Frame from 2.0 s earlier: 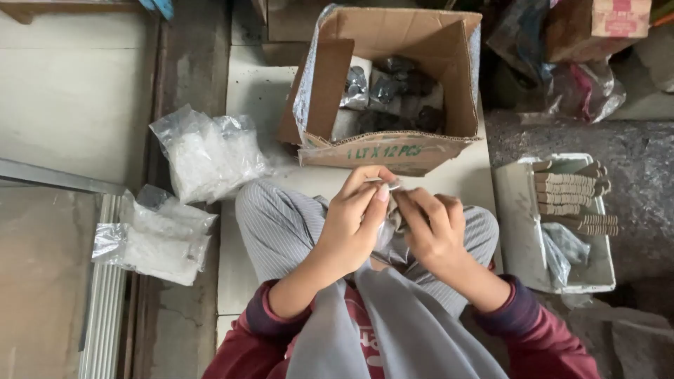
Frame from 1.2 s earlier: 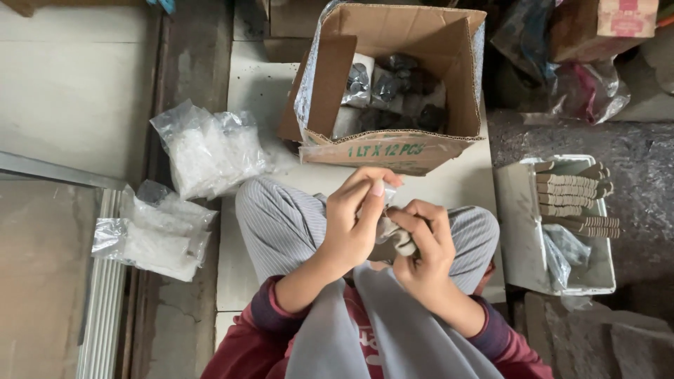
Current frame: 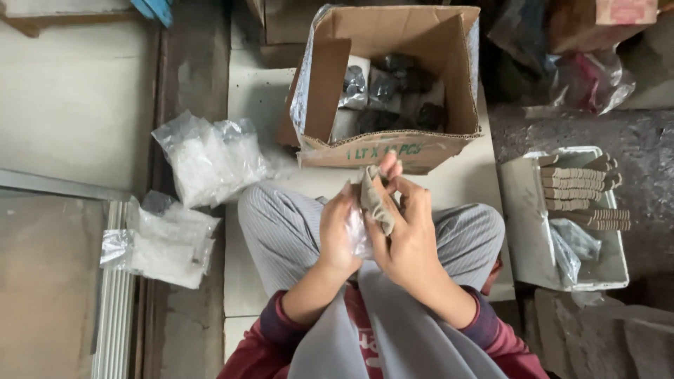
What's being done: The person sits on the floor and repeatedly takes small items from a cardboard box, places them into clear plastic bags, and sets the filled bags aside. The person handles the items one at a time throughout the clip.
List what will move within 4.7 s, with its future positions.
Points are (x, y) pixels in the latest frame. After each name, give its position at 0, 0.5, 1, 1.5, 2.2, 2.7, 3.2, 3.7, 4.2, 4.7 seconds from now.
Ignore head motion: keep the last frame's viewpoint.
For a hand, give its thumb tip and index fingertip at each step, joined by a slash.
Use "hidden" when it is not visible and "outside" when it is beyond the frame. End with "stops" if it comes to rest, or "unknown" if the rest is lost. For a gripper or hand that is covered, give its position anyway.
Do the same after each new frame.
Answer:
clear plastic bag of white granules: (357, 226) (344, 191) (336, 193) (377, 148) (365, 145) (367, 176) (267, 170) (141, 237) (156, 244) (156, 244)
grey-green cloth rag: (376, 200) (371, 210) (369, 228) (413, 195) (356, 191) (401, 170) (310, 212) (198, 239) (279, 225) (274, 238)
left hand: (352, 181)/(387, 166) (328, 164)/(356, 151) (285, 167)/(306, 138) (314, 180)/(334, 162) (322, 197)/(339, 165) (348, 213)/(352, 186) (267, 210)/(234, 192) (138, 250)/(111, 245) (174, 245)/(139, 240) (308, 146)/(317, 135)
right hand: (370, 212)/(371, 178) (378, 229)/(377, 189) (383, 182)/(363, 182) (433, 186)/(418, 191) (351, 218)/(355, 177) (406, 179)/(396, 145) (291, 216)/(295, 204) (176, 246)/(175, 229) (264, 237)/(275, 216) (368, 189)/(357, 170)

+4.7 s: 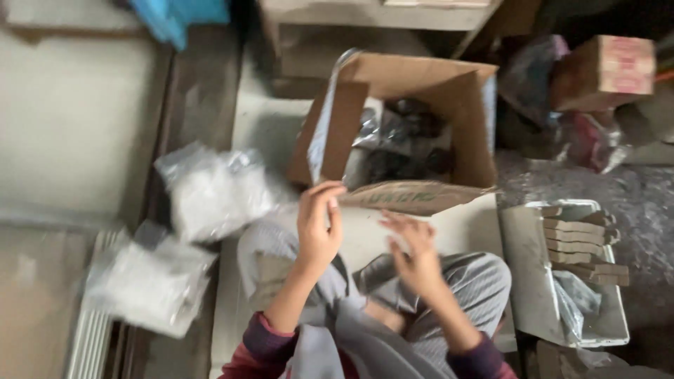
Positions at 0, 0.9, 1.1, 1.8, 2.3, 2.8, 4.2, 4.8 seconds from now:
clear plastic bag of white granules: hidden (346, 172) (344, 178) (403, 140) (268, 297) (261, 326) (390, 251) (385, 274)
grey-green cloth rag: (272, 279) (272, 279) (272, 279) (272, 279) (310, 273) (351, 267) (376, 268) (417, 230)
left hand: (334, 198)/(345, 189) (393, 201)/(404, 193) (386, 197)/(405, 193) (350, 184)/(367, 182) (265, 296)/(242, 277) (239, 335)/(252, 287) (345, 270)/(369, 211) (391, 294)/(375, 243)
right hand: (388, 242)/(379, 222) (355, 169)/(350, 160) (345, 195)/(352, 159) (407, 181)/(408, 99) (312, 287)/(297, 251) (359, 271)/(358, 255) (378, 320)/(375, 276) (448, 254)/(450, 216)

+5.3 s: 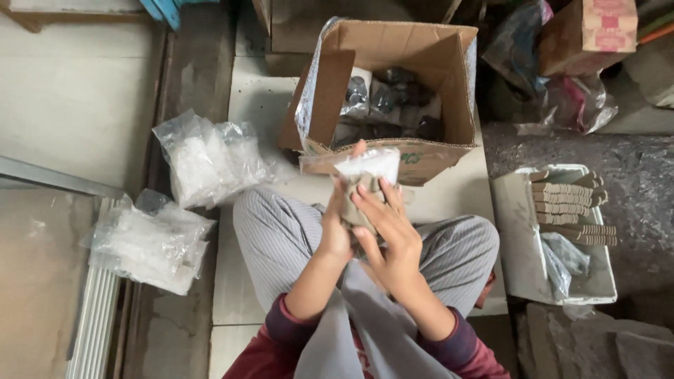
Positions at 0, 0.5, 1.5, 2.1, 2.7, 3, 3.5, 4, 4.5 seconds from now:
clear plastic bag of white granules: (369, 174) (385, 222) hidden (385, 229) (371, 230) (377, 243) (373, 249) (385, 263) (358, 201)
grey-green cloth rag: (361, 204) (409, 205) (383, 223) (418, 193) (446, 200) (414, 219) (393, 214) (383, 214) (361, 208)
left hand: (335, 176)/(360, 141) (395, 235)/(384, 198) (397, 254)/(377, 225) (361, 221)/(364, 223) (339, 214)/(351, 221) (365, 224)/(368, 230) (370, 217)/(366, 199) (381, 227)/(381, 209) (340, 189)/(363, 191)
right hand: (355, 225)/(355, 196) (418, 195)/(408, 177) (381, 252)/(377, 226) (422, 187)/(427, 187) (466, 178)/(457, 175) (398, 218)/(396, 200) (376, 224)/(380, 192) (368, 219)/(369, 198) (358, 218)/(356, 191)

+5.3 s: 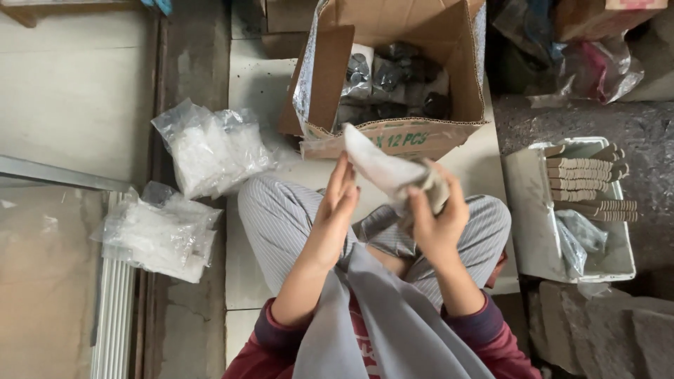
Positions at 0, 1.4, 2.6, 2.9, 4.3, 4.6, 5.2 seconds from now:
clear plastic bag of white granules: (381, 168) (380, 147) (362, 165) (349, 193) (369, 208) (373, 205) (375, 224)
grey-green cloth rag: (428, 194) (360, 203) (392, 206) (387, 219) (397, 210) (396, 214) (406, 218)
left hand: (354, 185)/(345, 151) (328, 190)/(351, 167) (320, 189)/(329, 150) (331, 137)/(346, 137) (379, 182)/(386, 185) (385, 180)/(384, 196) (380, 206)/(380, 219)
right hand: (409, 185)/(427, 167) (356, 203)/(353, 171) (391, 198)/(401, 173) (379, 216)/(382, 200) (396, 209)/(400, 198) (391, 208)/(389, 201) (400, 211)/(406, 193)

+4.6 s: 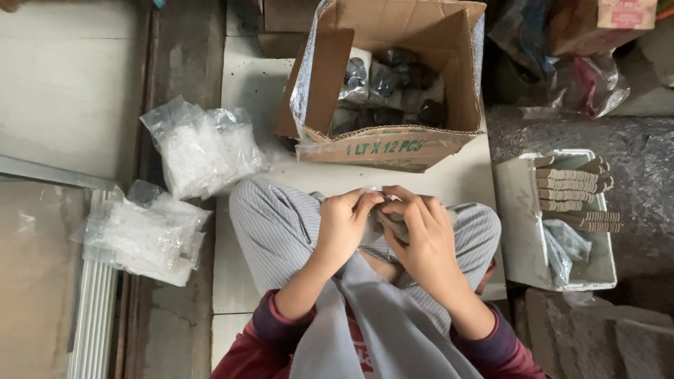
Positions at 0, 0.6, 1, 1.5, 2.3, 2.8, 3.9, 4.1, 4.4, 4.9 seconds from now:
clear plastic bag of white granules: (371, 214) (371, 232) (369, 237) (360, 236) (374, 239) (376, 239) (372, 247) (369, 220) (358, 257) (364, 247)
grey-green cloth rag: (394, 223) (403, 227) (409, 222) (385, 221) (422, 229) (471, 216) (413, 231) (413, 209) (396, 226) (402, 222)
left hand: (384, 188)/(381, 204) (377, 214)/(377, 227) (379, 218)/(383, 222) (370, 205)/(372, 215) (391, 233)/(386, 233) (387, 223)/(387, 239) (381, 204)/(389, 204) (380, 217)/(383, 211) (364, 205)/(354, 235) (368, 205)/(361, 221)
right hand: (389, 216)/(387, 210) (397, 219)/(404, 202) (405, 204)/(418, 188) (377, 233)/(372, 198) (408, 226)/(413, 219) (445, 248)/(480, 204) (398, 232)/(401, 201) (397, 204)/(399, 171) (382, 227)/(379, 169) (391, 226)/(383, 178)

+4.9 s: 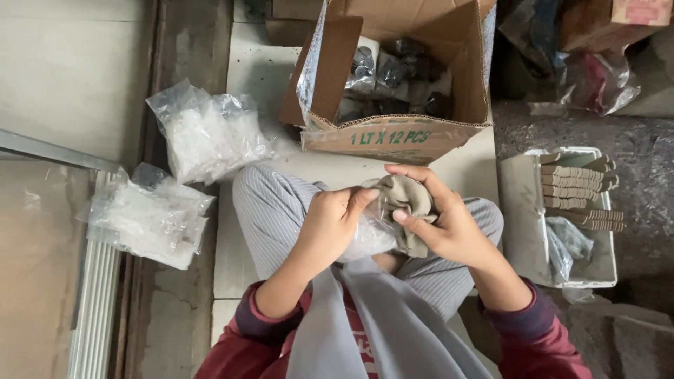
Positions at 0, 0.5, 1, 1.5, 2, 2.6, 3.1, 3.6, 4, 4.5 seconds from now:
clear plastic bag of white granules: (369, 232) (375, 240) (380, 247) (363, 184) (368, 200) (347, 174) (324, 188) (365, 210) (326, 167) (326, 157)
grey-green cloth rag: (408, 207) (419, 227) (418, 232) (469, 189) (397, 176) (403, 179) (411, 224) (393, 166) (379, 182) (395, 183)
left hand: (374, 190)/(366, 207) (389, 194)/(369, 221) (394, 206)/(373, 227) (334, 180)/(351, 199) (344, 184)/(375, 207) (294, 149)/(323, 140) (286, 174)/(332, 133) (349, 210)/(362, 186) (286, 159)/(311, 117) (285, 152)/(310, 113)
right hand: (397, 211)/(390, 163) (403, 227)/(384, 184) (405, 239)/(387, 196) (452, 203)/(491, 180) (409, 182)/(408, 147) (407, 189)/(407, 173) (435, 257)/(425, 197) (379, 155)/(369, 112) (378, 221)/(379, 183) (385, 205)/(385, 196)

